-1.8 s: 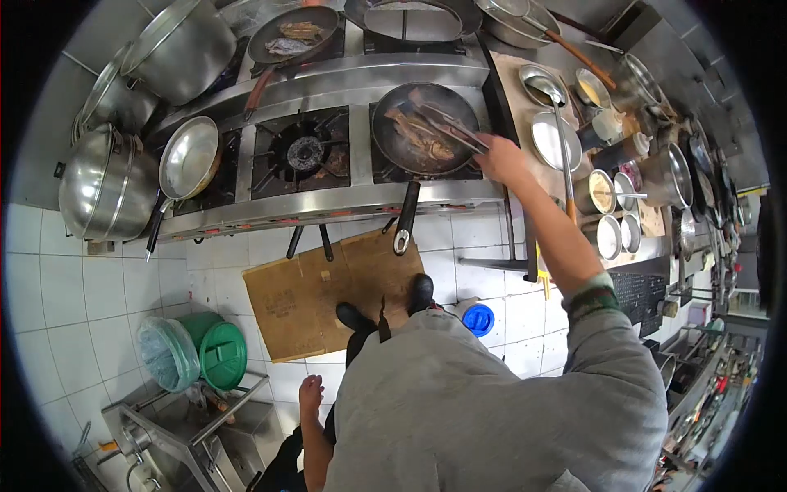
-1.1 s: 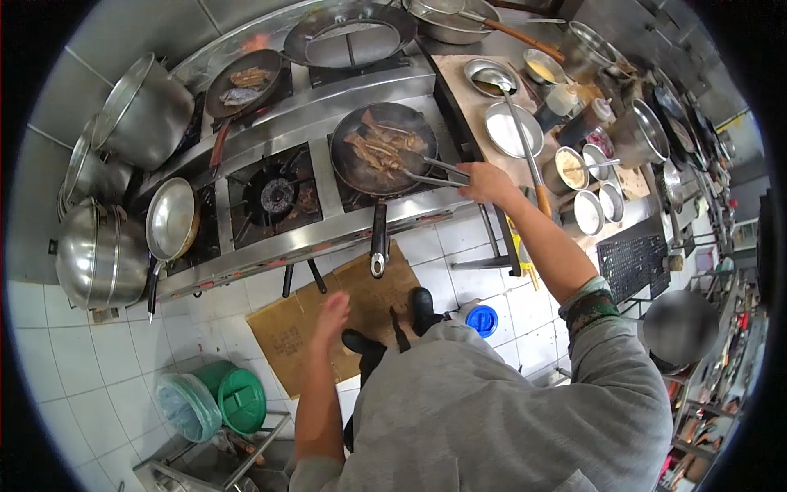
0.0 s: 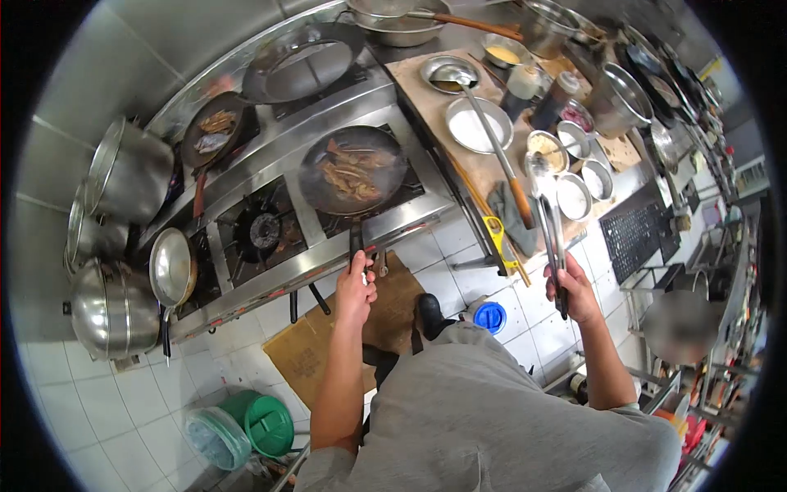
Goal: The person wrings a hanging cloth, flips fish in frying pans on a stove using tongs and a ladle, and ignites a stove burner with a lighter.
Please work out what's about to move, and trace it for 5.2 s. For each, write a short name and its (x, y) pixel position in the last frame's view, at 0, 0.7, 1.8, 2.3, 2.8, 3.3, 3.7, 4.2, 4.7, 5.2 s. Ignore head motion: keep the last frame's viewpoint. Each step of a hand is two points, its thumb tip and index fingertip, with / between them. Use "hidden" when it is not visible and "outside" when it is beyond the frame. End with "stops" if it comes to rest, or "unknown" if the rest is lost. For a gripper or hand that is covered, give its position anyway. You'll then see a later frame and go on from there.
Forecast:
metal tongs: (551, 240) (543, 296) hidden (499, 291) stops
long ladle with wooden handle: (491, 138) (491, 138) (491, 138) (481, 107) (341, 72) (338, 62) (357, 70) (393, 153) (409, 167) (414, 204)
left hand: (359, 254)/(370, 264) (361, 255)/(369, 267) (375, 258)/(383, 268) (339, 329)/(344, 329) (354, 424)/(360, 426) (396, 442)/(393, 444) (328, 441)/(334, 443) (359, 449)/(363, 450) (343, 441)/(347, 443) (342, 442)/(346, 442)
right hand: (559, 272)/(552, 247) (548, 304)/(543, 312) (566, 227)/(569, 228) (507, 182)/(510, 160) (343, 99)/(345, 101) (366, 92)/(366, 83) (397, 131)/(396, 110) (447, 235)/(442, 200) (470, 259)/(466, 222) (485, 303)/(479, 264)

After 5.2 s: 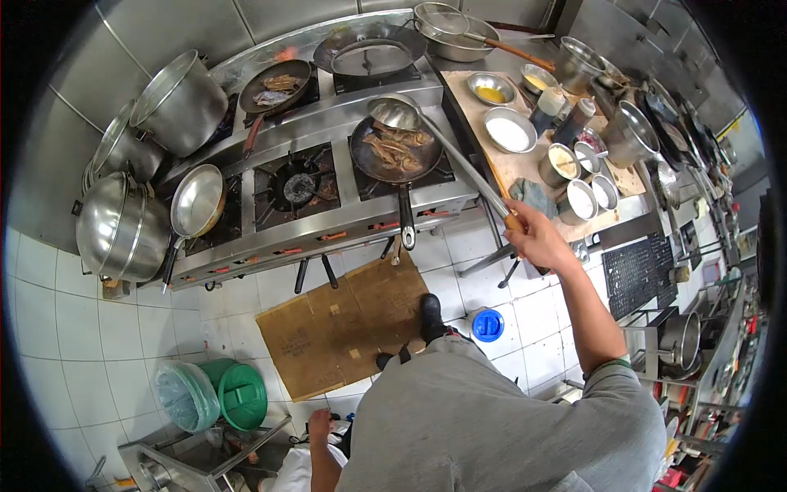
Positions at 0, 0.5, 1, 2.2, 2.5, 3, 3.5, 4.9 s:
long ladle with wooden handle: (459, 160) (446, 157) (454, 163) (471, 190) (461, 189) (520, 130) (523, 132) (527, 139)
right hand: (511, 236)/(507, 206) (490, 231)/(489, 202) (503, 238)/(500, 205) (516, 266)/(515, 237) (498, 258)/(496, 235) (536, 177)/(538, 157) (527, 169)/(531, 153) (415, 217)/(421, 219)

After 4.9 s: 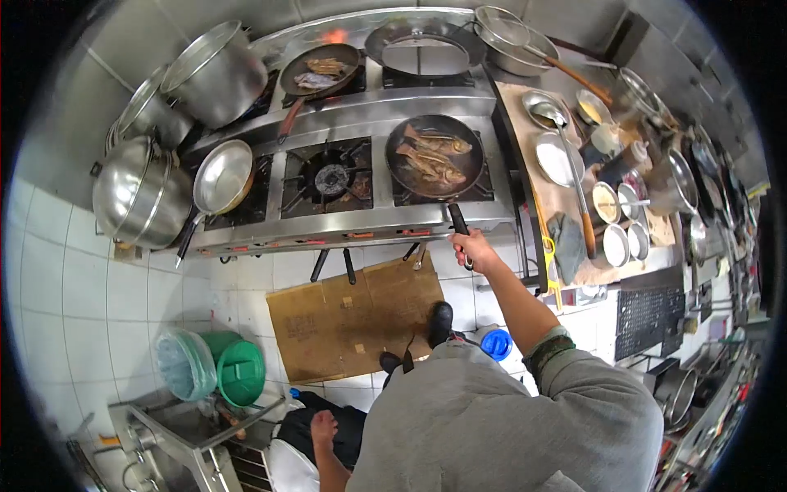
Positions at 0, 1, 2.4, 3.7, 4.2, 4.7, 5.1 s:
left hand: (329, 412)/(331, 413) (343, 408)/(345, 409) (335, 400)/(335, 401) (383, 433)/(386, 437) (334, 395)/(337, 396) (308, 388)/(311, 389) (278, 295)/(281, 295)
right hand: (451, 238)/(456, 241) (477, 357)/(484, 360) (445, 348)/(447, 350) (447, 166)/(441, 136) (434, 159)/(425, 148) (430, 288)/(430, 289) (500, 386)/(499, 390)

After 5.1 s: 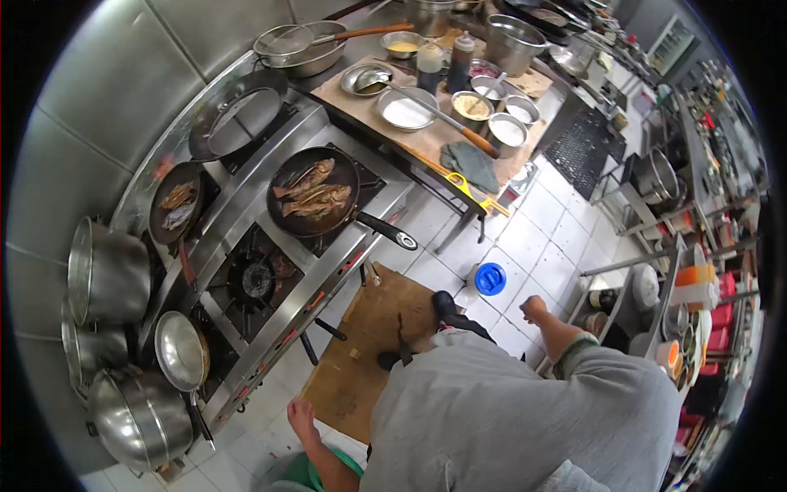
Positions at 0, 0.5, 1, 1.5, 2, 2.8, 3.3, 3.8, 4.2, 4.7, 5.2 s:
metal tongs: (482, 230) (482, 230) (475, 230) (467, 231) (472, 273) (277, 373) (148, 211) (157, 217) stops
left hand: (300, 402)/(303, 400) (396, 436)/(393, 437) (404, 414)/(403, 420) (396, 417)/(396, 421) (355, 434)/(357, 438) (282, 377)/(286, 352) (243, 393)/(250, 388) (318, 432)/(327, 432) (311, 423)/(319, 422) (316, 425)/(323, 425) (310, 422)/(317, 421)
right hand: (520, 306)/(523, 310) (496, 207)/(501, 198) (475, 208)/(476, 194) (475, 216)/(474, 211) (489, 285)/(489, 286) (298, 418)/(282, 390) (181, 211)/(178, 185) (179, 196)/(173, 193) stops

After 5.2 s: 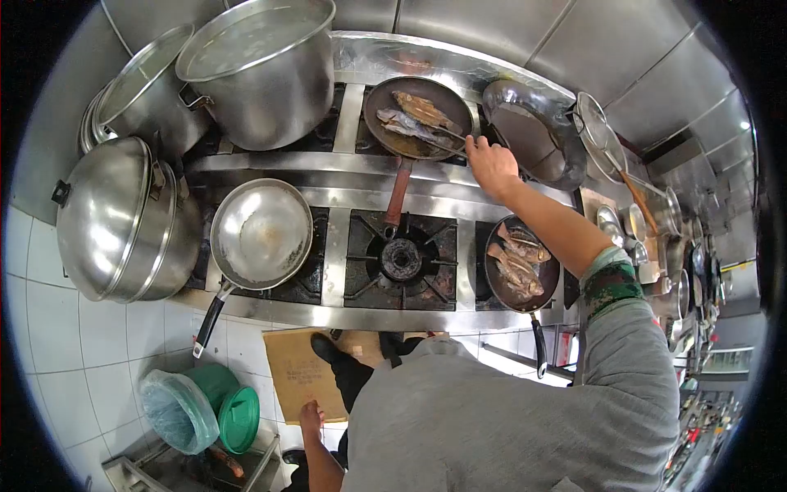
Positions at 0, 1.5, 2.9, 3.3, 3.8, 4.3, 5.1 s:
metal tongs: (443, 138) (467, 122) (441, 127) (456, 120) (519, 103) (637, 272) (577, 453)
left hand: (314, 403)/(317, 404) (319, 405)/(322, 407) (315, 409)/(318, 411) (309, 404)/(313, 407) (399, 209)/(403, 214) (414, 177)/(417, 192) (401, 220)/(401, 229)
right hand: (479, 157)/(475, 140) (493, 142)/(494, 131) (468, 150)/(466, 138) (474, 146)/(476, 132) (542, 155)/(545, 130) (635, 319)/(645, 295) (571, 469)/(561, 459)

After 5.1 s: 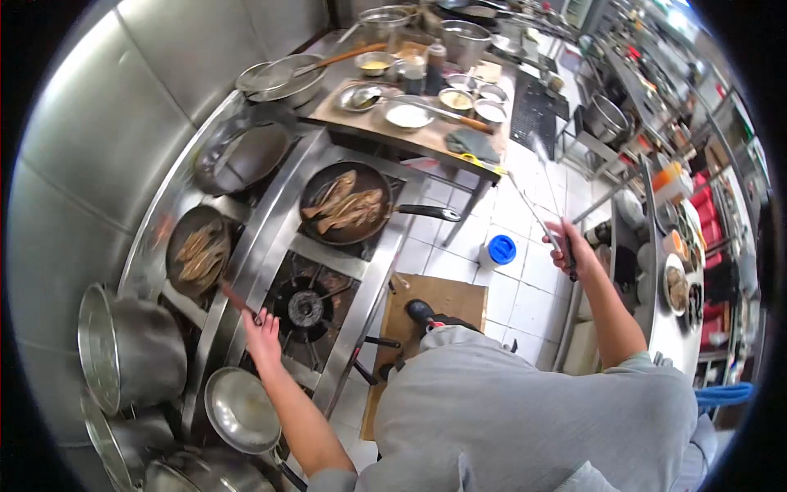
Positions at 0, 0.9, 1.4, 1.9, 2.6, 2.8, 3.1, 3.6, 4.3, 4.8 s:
long ladle with wooden handle: (424, 106) (424, 106) (411, 104) (307, 128) (266, 141) (236, 188) (214, 234) (216, 224) (207, 215) (218, 216)
left hand: (244, 313)/(255, 313) (356, 418)/(352, 422) (414, 432)/(416, 435) (411, 439)/(413, 437) (433, 443)/(436, 445) (408, 444)/(413, 442) (407, 453)/(410, 451) (432, 446)/(433, 446) (432, 453)/(436, 451) (412, 455)/(418, 455)
right hand: (563, 221)/(547, 229) (507, 118)/(508, 115) (453, 116)/(446, 108) (335, 144)/(332, 140) (311, 165)/(293, 145) (284, 207)/(264, 189) (255, 253)/(237, 237) (251, 244)/(234, 229) (238, 234)/(223, 219) (249, 242)/(238, 227)

